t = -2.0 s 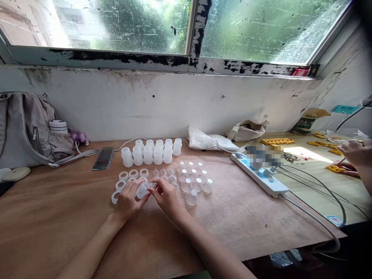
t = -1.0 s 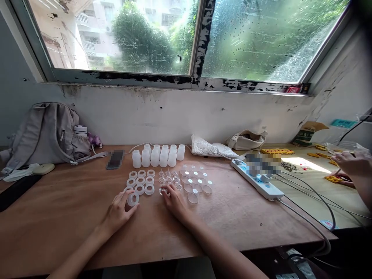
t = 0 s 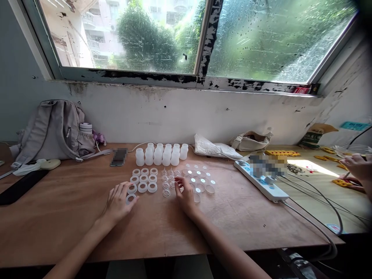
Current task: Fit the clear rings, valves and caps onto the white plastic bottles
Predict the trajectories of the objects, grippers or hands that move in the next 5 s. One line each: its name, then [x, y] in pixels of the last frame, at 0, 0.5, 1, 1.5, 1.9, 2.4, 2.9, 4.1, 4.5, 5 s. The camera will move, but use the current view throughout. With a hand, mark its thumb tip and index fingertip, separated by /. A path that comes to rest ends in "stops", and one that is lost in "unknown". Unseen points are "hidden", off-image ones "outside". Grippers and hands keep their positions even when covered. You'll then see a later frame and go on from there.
translucent screw ring: [152, 188] [152, 188] [152, 188] [152, 188] [157, 180] [161, 181] [165, 184] [166, 186] stops
clear silicone valve: hidden hidden hidden [180, 183] [181, 184] [171, 178] [168, 182] [166, 185] stops
left hand: [137, 195]/[134, 184] [159, 188]/[158, 182] [159, 187]/[158, 181] [157, 188]/[155, 181] [160, 183]/[160, 174] [165, 186]/[160, 176] [167, 189]/[167, 177] [165, 189]/[168, 180] [163, 190]/[167, 184] [166, 187]/[168, 184]
right hand: [177, 183]/[175, 179] [174, 194]/[169, 191] [176, 186]/[173, 183] [186, 179]/[180, 178] [184, 183]/[183, 183] [172, 180]/[170, 179] [172, 186]/[167, 184] [168, 187]/[167, 182] [168, 189]/[167, 186] [169, 186]/[168, 187]

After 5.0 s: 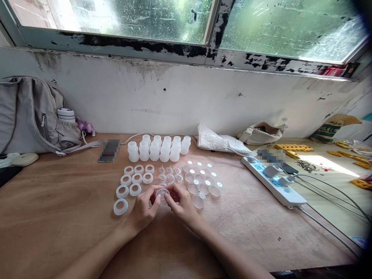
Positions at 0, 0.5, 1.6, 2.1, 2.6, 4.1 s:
left hand: [161, 196]/[165, 190] [162, 193]/[161, 191] [162, 195]/[161, 196] [163, 195]/[162, 196] [162, 197]/[160, 200] [161, 197]/[162, 196]

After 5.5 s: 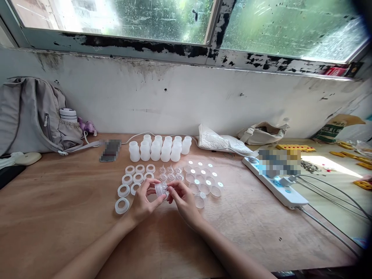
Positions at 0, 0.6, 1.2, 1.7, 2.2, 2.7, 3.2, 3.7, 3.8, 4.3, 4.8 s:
translucent screw ring: [160, 189] [167, 185] [167, 186] [167, 186] [171, 182] [168, 185] [169, 191] [167, 189] [168, 191] [168, 191] [167, 185]
clear silicone valve: [166, 188] [172, 185] [172, 185] [172, 186] [177, 182] [174, 184] [175, 189] [173, 187] [174, 190] [174, 189] [173, 182]
white plastic bottle: [135, 152] [135, 152] [134, 152] [133, 151] [152, 184] [151, 192] [152, 198] [151, 195] [151, 197] stops
left hand: [164, 195]/[160, 183] [158, 185]/[156, 174] [139, 154]/[131, 143] [136, 152]/[127, 145] [152, 191]/[150, 177] [153, 197]/[153, 185] [154, 203]/[156, 189] [153, 198]/[153, 186] [153, 199]/[154, 188] [154, 202]/[155, 188] [157, 200]/[161, 193]
right hand: [169, 187]/[168, 188] [178, 182]/[177, 185] [177, 182]/[176, 184] [176, 183]/[175, 185] [182, 180]/[180, 178] [180, 181]/[177, 179] [179, 182]/[184, 195] [178, 185]/[179, 190] [178, 186]/[180, 194] [178, 185]/[183, 197] [173, 192]/[171, 174]

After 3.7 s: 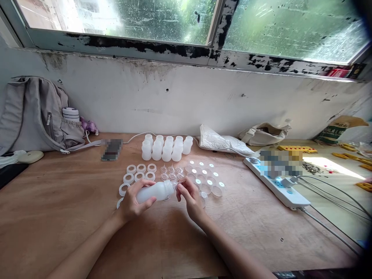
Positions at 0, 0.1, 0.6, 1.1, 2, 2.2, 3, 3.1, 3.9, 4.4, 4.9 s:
translucent screw ring: [169, 188] [169, 191] [170, 190] [169, 185] [169, 189] [164, 185] [164, 189] [165, 189] [171, 186] [174, 195] [176, 202]
clear silicone valve: [174, 187] [175, 189] [175, 188] [174, 181] [175, 184] [171, 178] [174, 182] [174, 182] [178, 184] [180, 195] [182, 203]
white plastic bottle: [152, 194] [152, 196] [153, 197] [155, 196] [159, 200] [155, 193] [154, 197] [155, 196] [159, 194] [159, 200] [161, 206]
clear dome cap: [202, 200] [202, 200] [202, 200] [202, 200] [202, 200] [200, 197] [191, 186] [188, 179] [181, 183] [183, 194] [183, 202]
left hand: [154, 197]/[154, 186] [154, 198]/[155, 187] [156, 201]/[156, 187] [158, 199]/[162, 193] [164, 207]/[164, 186] [162, 197]/[158, 180] [161, 200]/[158, 183] [162, 201]/[159, 183] [161, 201]/[163, 183] [159, 208]/[165, 188] [158, 212]/[168, 194]
right hand: [179, 184]/[180, 189] [180, 185]/[181, 193] [179, 185]/[184, 196] [174, 191]/[172, 174] [162, 182]/[165, 183] [162, 181]/[164, 175] [196, 191]/[192, 179] [192, 186]/[190, 175] [183, 186]/[181, 177] [184, 183]/[178, 185] [176, 187]/[171, 196]

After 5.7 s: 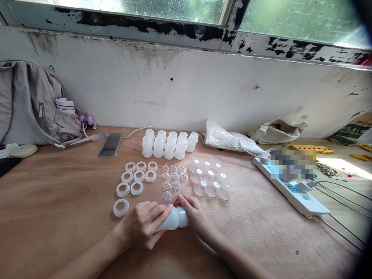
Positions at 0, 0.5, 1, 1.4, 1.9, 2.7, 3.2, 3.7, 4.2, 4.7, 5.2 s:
translucent screw ring: [121, 207] [121, 207] [121, 207] [121, 207] [121, 207] [121, 207] [136, 199] [166, 187] [170, 193] [169, 195] [173, 194]
translucent screw ring: [183, 217] [184, 211] [145, 160] [125, 134] [132, 139] stops
white plastic bottle: [169, 219] [171, 212] [144, 169] [129, 146] [134, 149] stops
clear dome cap: hidden hidden hidden [123, 127] [132, 134] stops
clear silicone valve: [176, 186] [176, 186] [176, 186] [176, 186] [176, 186] [176, 186] [175, 194] [178, 189] [176, 193] [172, 194] [175, 192]
left hand: [165, 226]/[175, 206] [166, 216]/[176, 202] unknown
right hand: [178, 194]/[174, 207] [181, 190]/[179, 201] [196, 178]/[184, 182] [194, 179]/[184, 182] [190, 181]/[181, 184] [175, 199]/[171, 196] [172, 200]/[171, 195] [181, 193]/[180, 188] [180, 201]/[177, 194] [176, 205]/[172, 193] [180, 195]/[180, 191]

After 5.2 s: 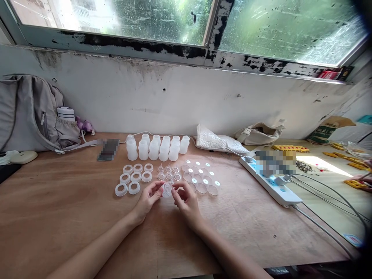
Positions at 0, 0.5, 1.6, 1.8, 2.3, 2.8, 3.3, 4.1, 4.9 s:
translucent screw ring: [167, 191] [168, 192] [165, 199] [166, 201] [166, 194] [166, 194] [166, 199] [165, 193] [166, 193]
clear silicone valve: [169, 188] [169, 190] [165, 197] [166, 199] [166, 192] [166, 193] [166, 197] [165, 192] [166, 191]
left hand: [164, 187]/[167, 183] [165, 190]/[168, 185] [164, 195]/[164, 196] [164, 195]/[164, 197] [164, 198]/[166, 190] [164, 199]/[165, 192] [165, 195]/[164, 196] [163, 197]/[166, 190] [162, 196]/[167, 189]
right hand: [173, 190]/[173, 187] [171, 189]/[171, 185] [166, 194]/[167, 196] [166, 194]/[168, 197] [166, 197]/[167, 191] [166, 196]/[167, 192] [166, 193]/[167, 197] [165, 195]/[168, 191] [167, 195]/[168, 191]

